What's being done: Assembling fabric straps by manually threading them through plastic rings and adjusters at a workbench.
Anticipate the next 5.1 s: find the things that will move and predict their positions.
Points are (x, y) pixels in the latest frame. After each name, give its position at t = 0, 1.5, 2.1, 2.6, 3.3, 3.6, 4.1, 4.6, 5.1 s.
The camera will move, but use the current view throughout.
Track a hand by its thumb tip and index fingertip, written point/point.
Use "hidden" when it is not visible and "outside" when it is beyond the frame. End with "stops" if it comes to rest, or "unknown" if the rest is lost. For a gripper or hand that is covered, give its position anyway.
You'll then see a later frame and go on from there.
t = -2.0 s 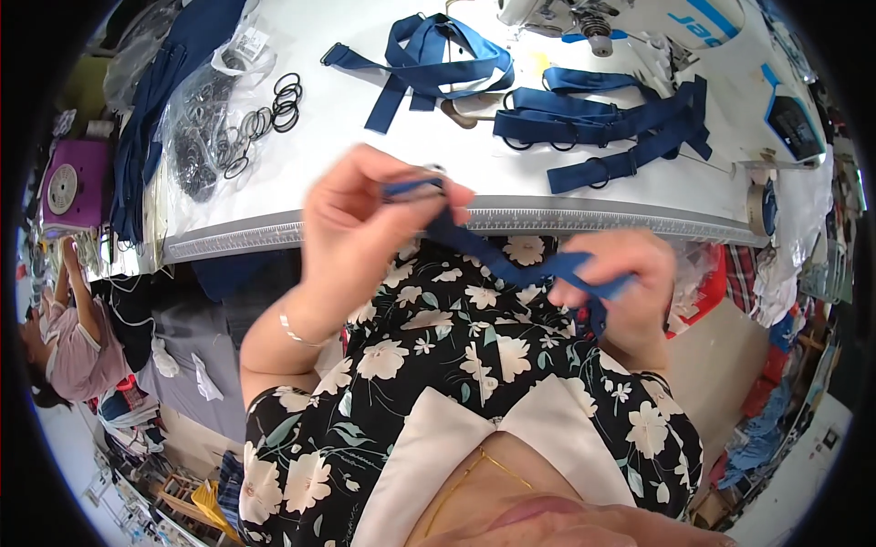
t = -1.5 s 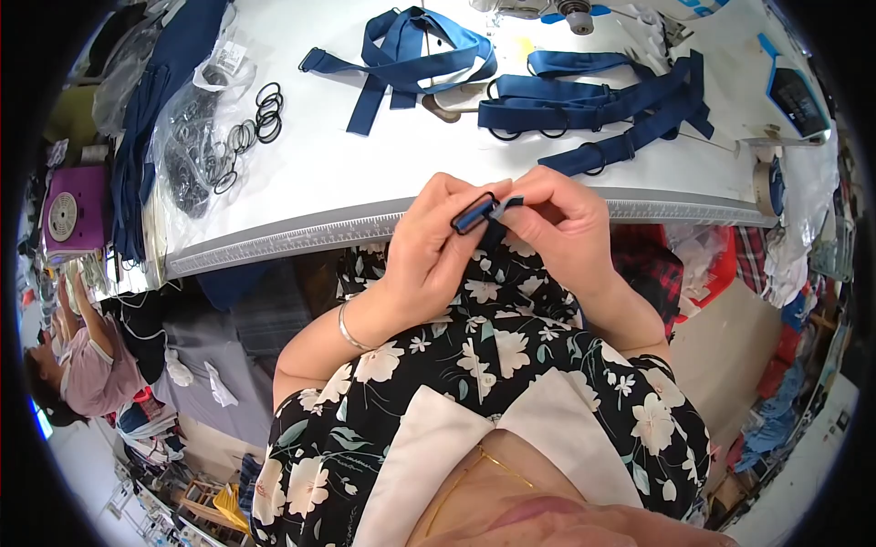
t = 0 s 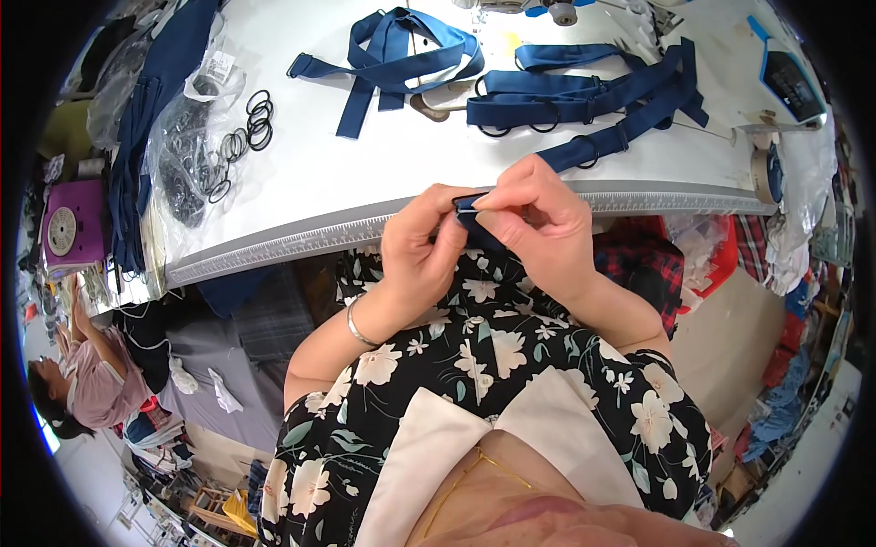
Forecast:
blue fabric strap with adjuster: (476, 226) (500, 247) (536, 217) (553, 109) hidden hidden hidden hidden hidden
blue fabric strap with adjuster: (387, 75) (387, 75) (387, 75) (385, 73) (401, 100) (443, 126) (426, 169) (394, 142) (380, 142)
left hand: (464, 213)/(480, 197) (462, 235)/(471, 220) (495, 257)/(496, 242) (391, 102)/(387, 71) (343, 126)/(340, 115) (337, 127)/(332, 118) (258, 114)/(257, 112) (388, 205)/(384, 212) (412, 190)/(405, 205)
right hand: (490, 213)/(486, 206) (492, 218)/(499, 233) (644, 102)/(635, 109) (690, 104)/(696, 89) (445, 117)/(427, 86) (706, 198)/(671, 190) (530, 238)/(536, 222) (461, 165)/(456, 158) (452, 236)/(434, 220)

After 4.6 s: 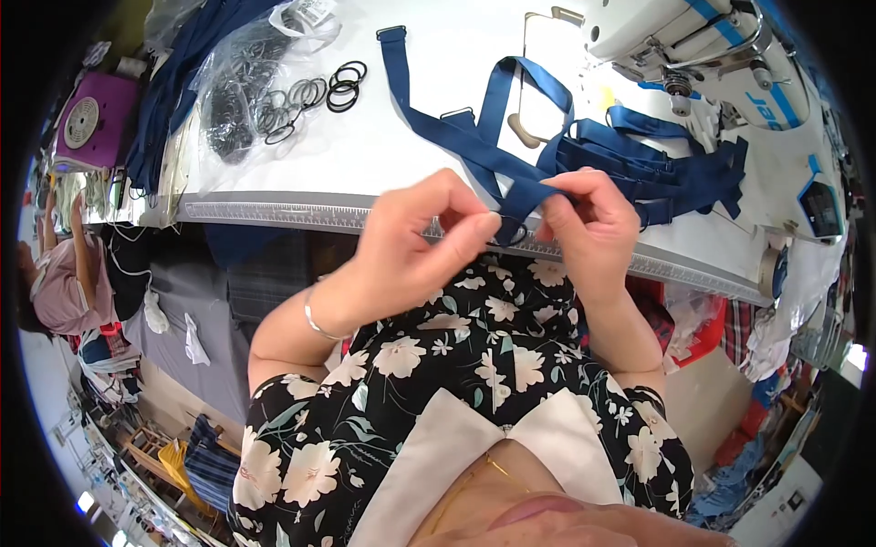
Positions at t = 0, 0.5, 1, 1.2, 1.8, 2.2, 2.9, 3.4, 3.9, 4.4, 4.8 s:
blue fabric strap with adjuster: (486, 155) (476, 150) (475, 152) (475, 150) (586, 162) (535, 147) (497, 131) (478, 249) (530, 261) (536, 265) (539, 266)
black plastic ring: (509, 230) (514, 226) (520, 219) (510, 192) (430, 101) hidden hidden hidden hidden hidden hidden
left hand: (481, 216)/(472, 221) (498, 209)/(485, 219) (509, 212)/(496, 220) (502, 203)/(491, 208) (423, 111)/(423, 97) (311, 81)/(336, 83) (260, 81)/(280, 90) (345, 115)/(357, 118) (513, 243)/(529, 230) (520, 244)/(537, 230) (521, 246)/(539, 233)
right hand: (546, 200)/(546, 192) (518, 261)/(511, 242) (517, 237)/(518, 220) (528, 240)/(535, 228) (771, 298)/(755, 273) (763, 248)/(766, 226) (770, 296)/(760, 285) (737, 363)/(736, 353) (536, 257)/(546, 254) (544, 251)/(563, 220) (544, 251)/(559, 218)

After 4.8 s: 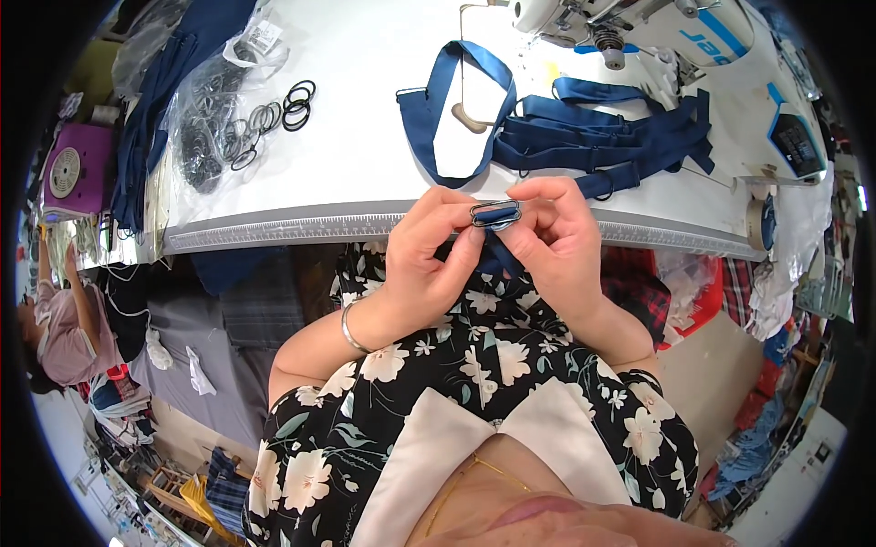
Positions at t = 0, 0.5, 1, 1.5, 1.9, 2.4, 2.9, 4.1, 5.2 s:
blue fabric strap with adjuster: (495, 243) (491, 246) (487, 234) (541, 221) (563, 213) (513, 269) (510, 276) hidden hidden
blue fabric strap with adjuster: (458, 52) (458, 52) (458, 52) (458, 52) (458, 52) (458, 52) (458, 52) (452, 195) (474, 146)
left hand: (477, 228)/(492, 212) (479, 227)/(484, 221) (486, 223)/(487, 220) (502, 251)/(522, 262) (502, 261)/(501, 245) (484, 241)/(483, 224) (488, 250)/(501, 239) (399, 197)/(398, 189) (309, 107)/(303, 108)
right hand: (500, 229)/(511, 194) (497, 234)/(509, 198) (500, 228)/(502, 215) (650, 89)/(624, 79) (771, 147)/(756, 112) (526, 255)/(533, 266) (525, 228)/(515, 235) (453, 226)/(427, 187) (532, 189)/(528, 179)

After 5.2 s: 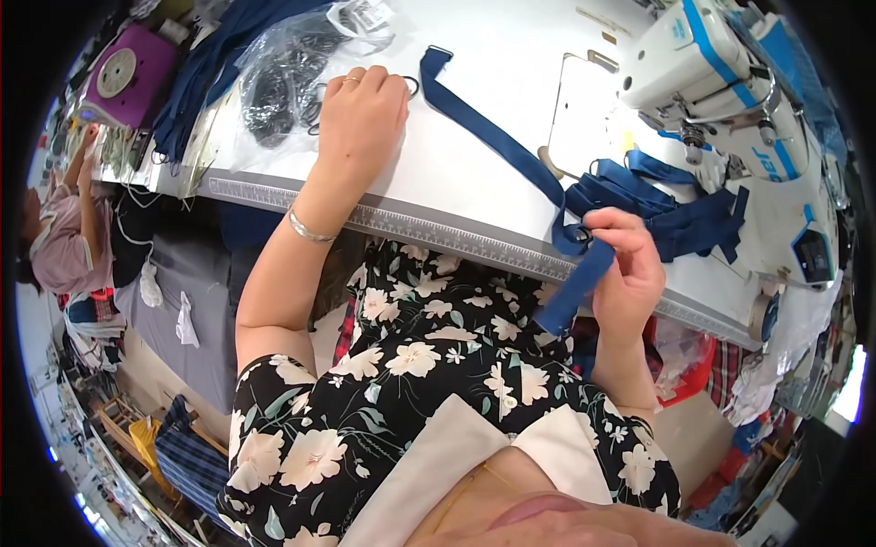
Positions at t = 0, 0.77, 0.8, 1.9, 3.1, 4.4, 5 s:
blue fabric strap with adjuster: (547, 189) (554, 195) (554, 196) (548, 230) (628, 225) (544, 277) (550, 279)
black plastic ring: hidden (407, 98) (407, 99) (539, 225) hidden hidden hidden
left hand: (405, 100)/(399, 98) (395, 93)/(390, 95) (395, 94)/(390, 94) (537, 234)/(527, 239) (477, 144)/(487, 136) (553, 252)/(566, 242) (547, 261)/(558, 251)
right hand: (598, 246)/(597, 236) (596, 227)/(602, 222) (596, 226)/(601, 221) (553, 250)/(557, 230) (779, 340)/(781, 326) (591, 311)/(586, 307) (561, 272)/(567, 274)

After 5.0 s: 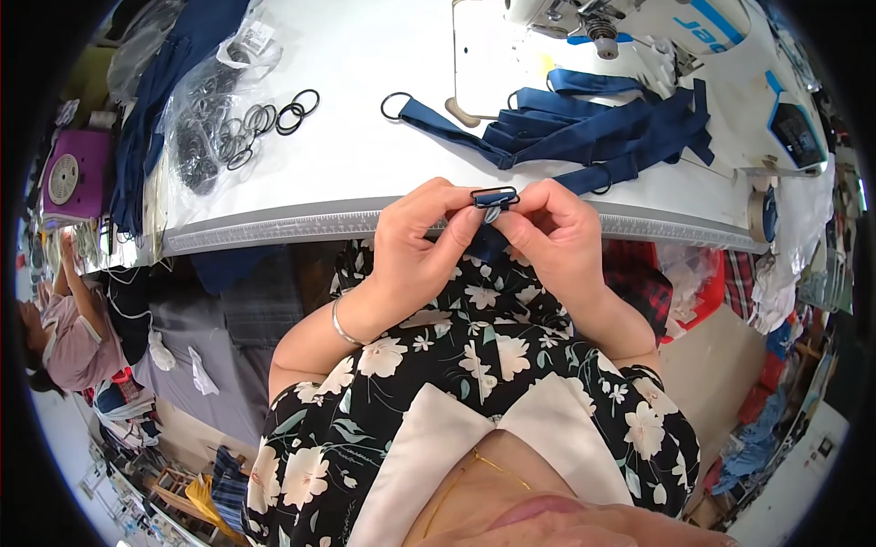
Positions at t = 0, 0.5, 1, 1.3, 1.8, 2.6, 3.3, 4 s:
blue fabric strap with adjuster: (490, 232) (496, 235) (541, 221) (567, 227) (519, 276) (517, 261) (516, 262) (578, 178)
left hand: (478, 215)/(486, 201) (482, 220)/(488, 212) (505, 236)/(514, 246) (512, 262)/(522, 271) (472, 229)/(475, 209) (463, 225)/(479, 208) (470, 235)/(488, 218) (490, 208)/(497, 192)
right hand: (497, 222)/(507, 222) (511, 214)/(514, 204) (597, 161)/(590, 139) (715, 108)/(687, 94) (613, 240)/(604, 237) (515, 212)/(514, 227) (513, 218)/(510, 226) (708, 150)/(703, 144)

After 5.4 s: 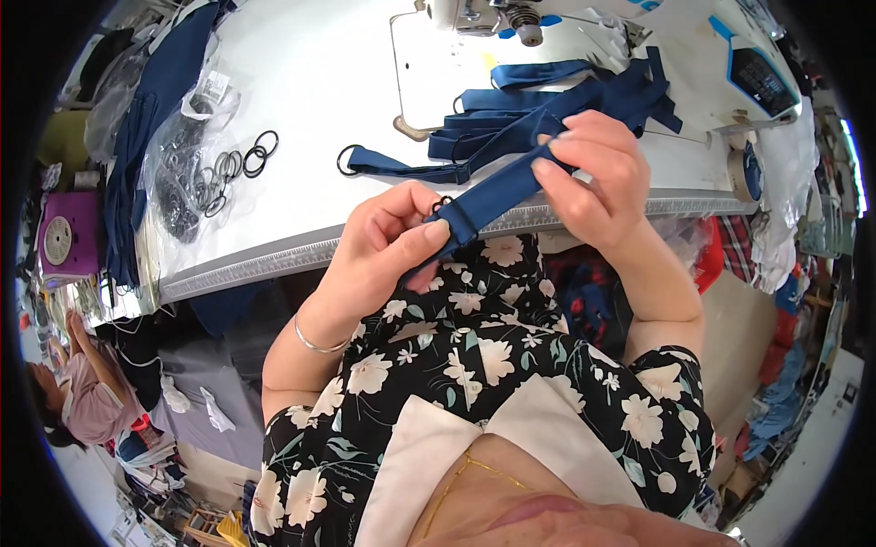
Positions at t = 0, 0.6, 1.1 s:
blue fabric strap with adjuster: (458, 172) (466, 158) (555, 123)
blue fabric strap with adjuster: (486, 201) (462, 151) (542, 104)
left hand: (443, 228)/(444, 227) (404, 196)/(393, 170) (453, 136)/(465, 110)
right hand: (539, 160)/(544, 166) (539, 137)/(527, 118) (632, 83)/(632, 72)

